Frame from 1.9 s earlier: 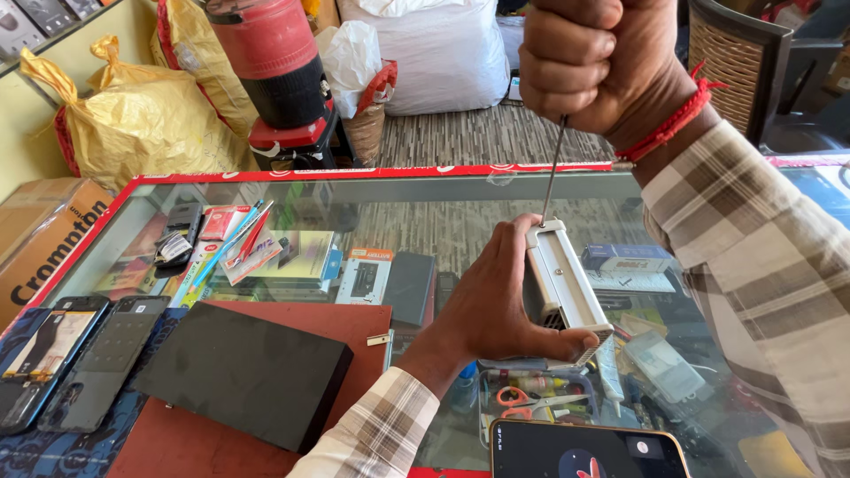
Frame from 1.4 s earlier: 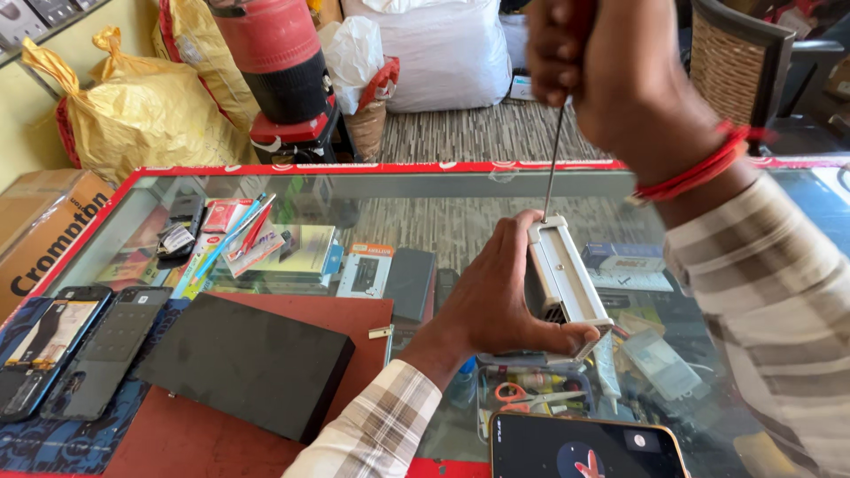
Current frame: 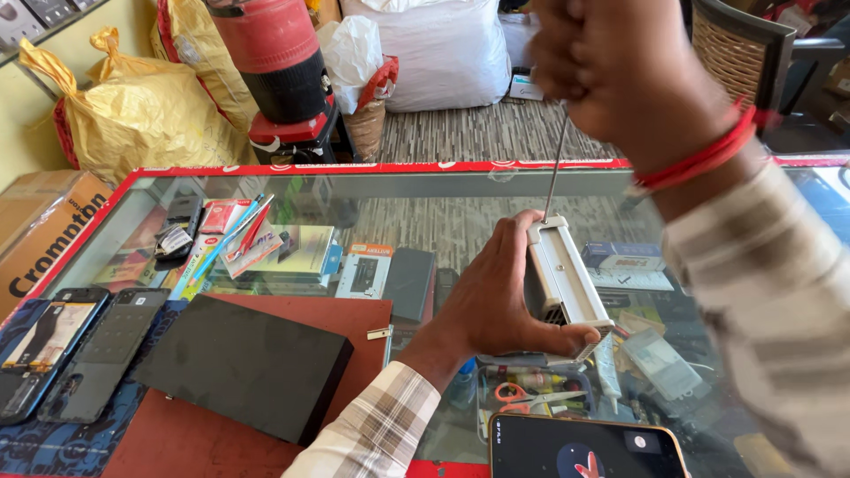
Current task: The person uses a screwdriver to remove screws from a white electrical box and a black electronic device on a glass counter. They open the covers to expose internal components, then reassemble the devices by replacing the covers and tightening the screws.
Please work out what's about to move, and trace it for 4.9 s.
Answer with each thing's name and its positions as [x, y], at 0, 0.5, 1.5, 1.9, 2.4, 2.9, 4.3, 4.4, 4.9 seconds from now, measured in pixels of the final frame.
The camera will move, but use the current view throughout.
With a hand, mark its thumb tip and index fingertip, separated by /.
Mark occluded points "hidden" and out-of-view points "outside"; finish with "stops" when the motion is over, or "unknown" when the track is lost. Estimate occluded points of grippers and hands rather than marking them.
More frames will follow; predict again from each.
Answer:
red-handled screwdriver: [566, 113] [554, 104] [560, 96] [560, 102] [555, 118] [550, 126] [548, 122] [541, 128] [555, 119]
right hand: outside/[591, 21] outside/[543, 19] outside/[568, 11] outside/[565, 41] outside/[560, 35] outside/[533, 49] outside/[557, 21] outside/[518, 36] outside/[561, 59]

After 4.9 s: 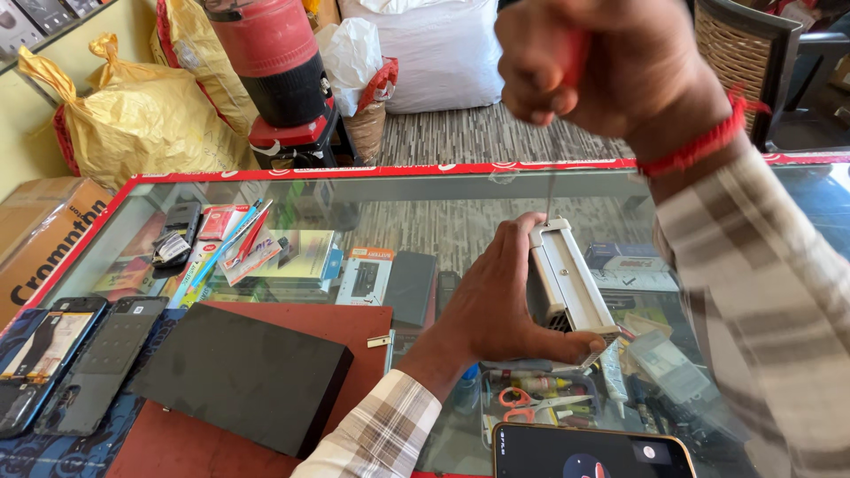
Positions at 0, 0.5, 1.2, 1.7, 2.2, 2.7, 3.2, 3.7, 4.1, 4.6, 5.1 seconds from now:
red-handled screwdriver: [556, 119] [559, 137] [549, 119] [575, 125] [561, 129] [573, 109] [568, 124] [550, 138] [578, 120] [588, 121] [569, 130]
right hand: outside/[562, 58] outside/[599, 56] outside/[548, 39] outside/[651, 31] [558, 12]/[595, 51] outside/[606, 44] outside/[625, 29] outside/[555, 31] outside/[629, 38] outside/[669, 22] outside/[619, 39]

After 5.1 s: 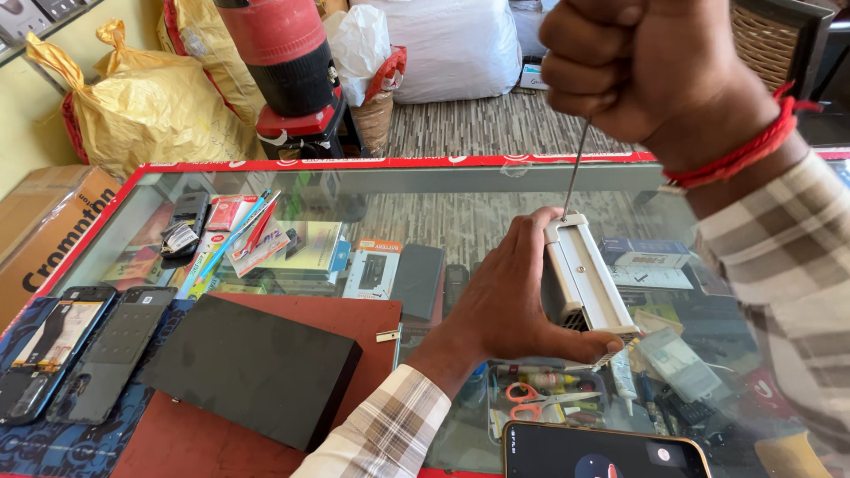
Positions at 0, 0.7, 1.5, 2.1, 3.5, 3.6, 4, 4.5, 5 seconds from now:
red-handled screwdriver: [587, 122] [594, 117] [602, 98] [587, 108] [693, 250] [693, 249] [636, 266] [668, 235] [670, 233]
white electrical box: [586, 280] [588, 276] [586, 279] [585, 280] [562, 264] [561, 255] [544, 236] [580, 249] [584, 256]
left hand: [611, 354]/[548, 215] [613, 349]/[549, 211] [610, 354]/[550, 213] [609, 352]/[551, 210] [590, 328]/[526, 196] [582, 300]/[521, 188] [512, 202]/[555, 234] [535, 220]/[548, 270] [545, 227]/[556, 271]
right hand: outside/[643, 26] outside/[641, 15] outside outside/[630, 5] [646, 335]/[610, 215] [655, 340]/[612, 204] [571, 303]/[569, 207] [615, 225]/[606, 218] [615, 225]/[606, 216]

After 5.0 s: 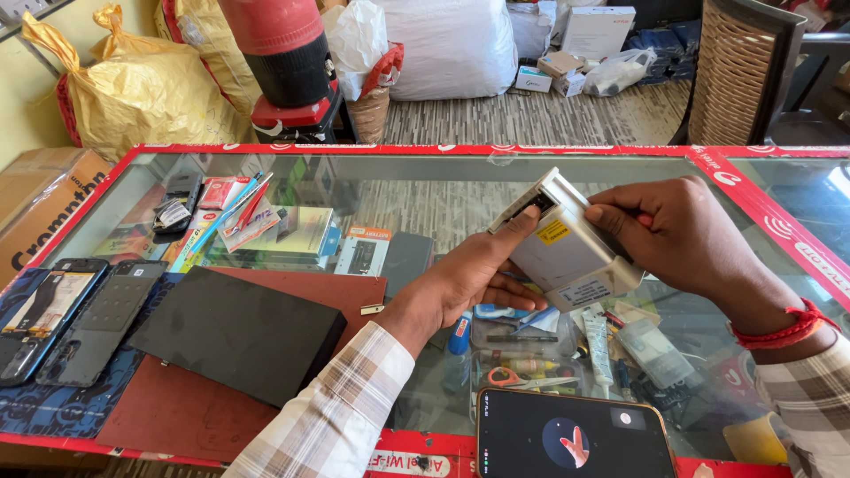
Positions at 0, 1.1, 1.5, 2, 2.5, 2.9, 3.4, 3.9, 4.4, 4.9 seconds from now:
red-handled screwdriver: [644, 220] [675, 202] [673, 202] [671, 204] [662, 225] [635, 231] [736, 173] [621, 259] [674, 246] [682, 247]
white electrical box: [564, 243] [592, 217] [590, 217] [584, 218] [593, 260] [573, 271] [569, 272] [550, 292] [559, 302] [559, 302]
left hand: [527, 212]/[538, 258] [536, 239]/[545, 243] [527, 237]/[532, 240] [530, 247]/[538, 243] [383, 222]/[386, 228] [349, 242]/[351, 240] [360, 170]/[357, 171] [564, 238]/[563, 230] [578, 257]/[573, 241] [594, 271]/[570, 252]
right hand: [594, 212]/[586, 205] [616, 208]/[615, 177] [615, 211]/[610, 174] [611, 213]/[610, 170] [597, 261]/[594, 206] [569, 275]/[579, 220] [652, 177]/[665, 161] [582, 320]/[569, 251] [592, 246]/[591, 230] [611, 270]/[606, 256]

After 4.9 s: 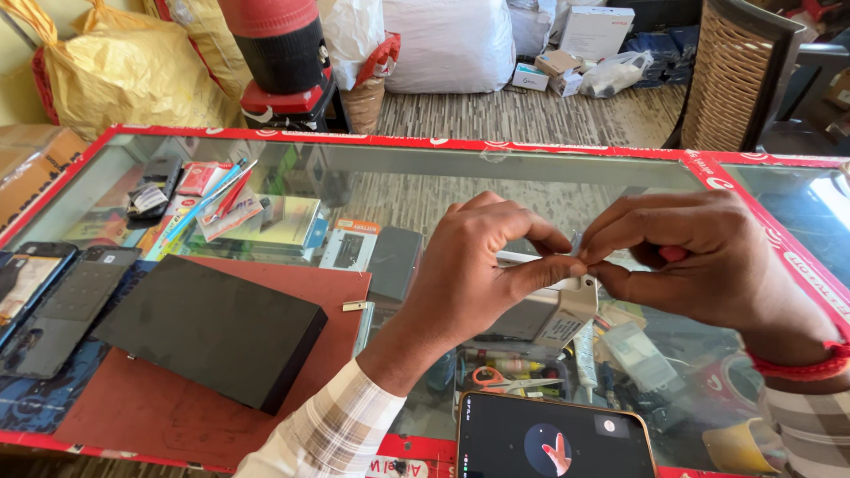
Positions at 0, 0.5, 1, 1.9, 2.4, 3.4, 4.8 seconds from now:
red-handled screwdriver: [672, 252] [674, 255] [677, 263] [673, 262] [673, 261] [783, 162] [672, 148]
small metal screw: [580, 260] [591, 281] [590, 281] [594, 279] [589, 279] stops
left hand: [583, 274]/[560, 254] [576, 293]/[557, 279] [577, 293]/[560, 279] [579, 293]/[560, 278] [580, 294]/[558, 281] [573, 333]/[560, 263] [569, 334]/[572, 278]
right hand: [600, 273]/[595, 259] [616, 290]/[602, 278] [623, 297]/[606, 287] [611, 293]/[584, 277] [611, 291]/[598, 284] outside outside/[758, 60]

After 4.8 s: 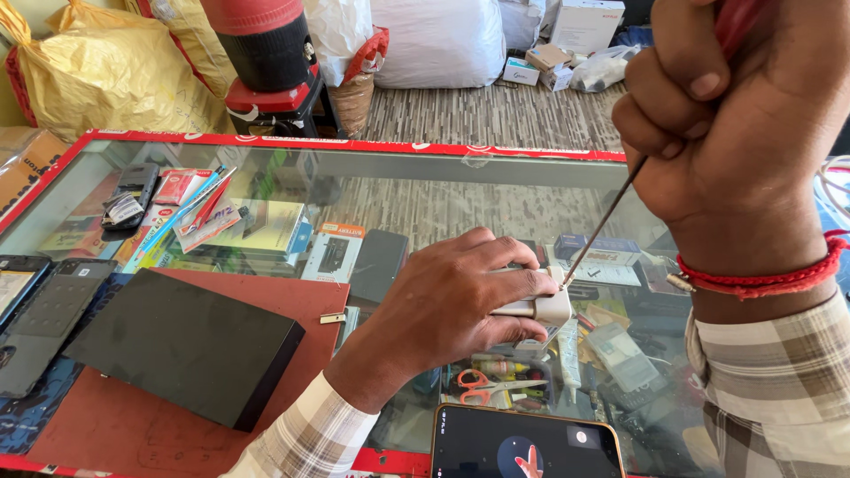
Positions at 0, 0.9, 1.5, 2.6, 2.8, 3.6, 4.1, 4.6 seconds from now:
red-handled screwdriver: [641, 162] [628, 189] [606, 181] [599, 187] [615, 186] [654, 212] [647, 187] [622, 172]
right hand: outside/[724, 77] outside/[713, 83] [719, 8]/[644, 71] [693, 40]/[613, 63] outside/[684, 91] [830, 38]/[809, 104] [803, 23]/[773, 81] [784, 0]/[717, 75]

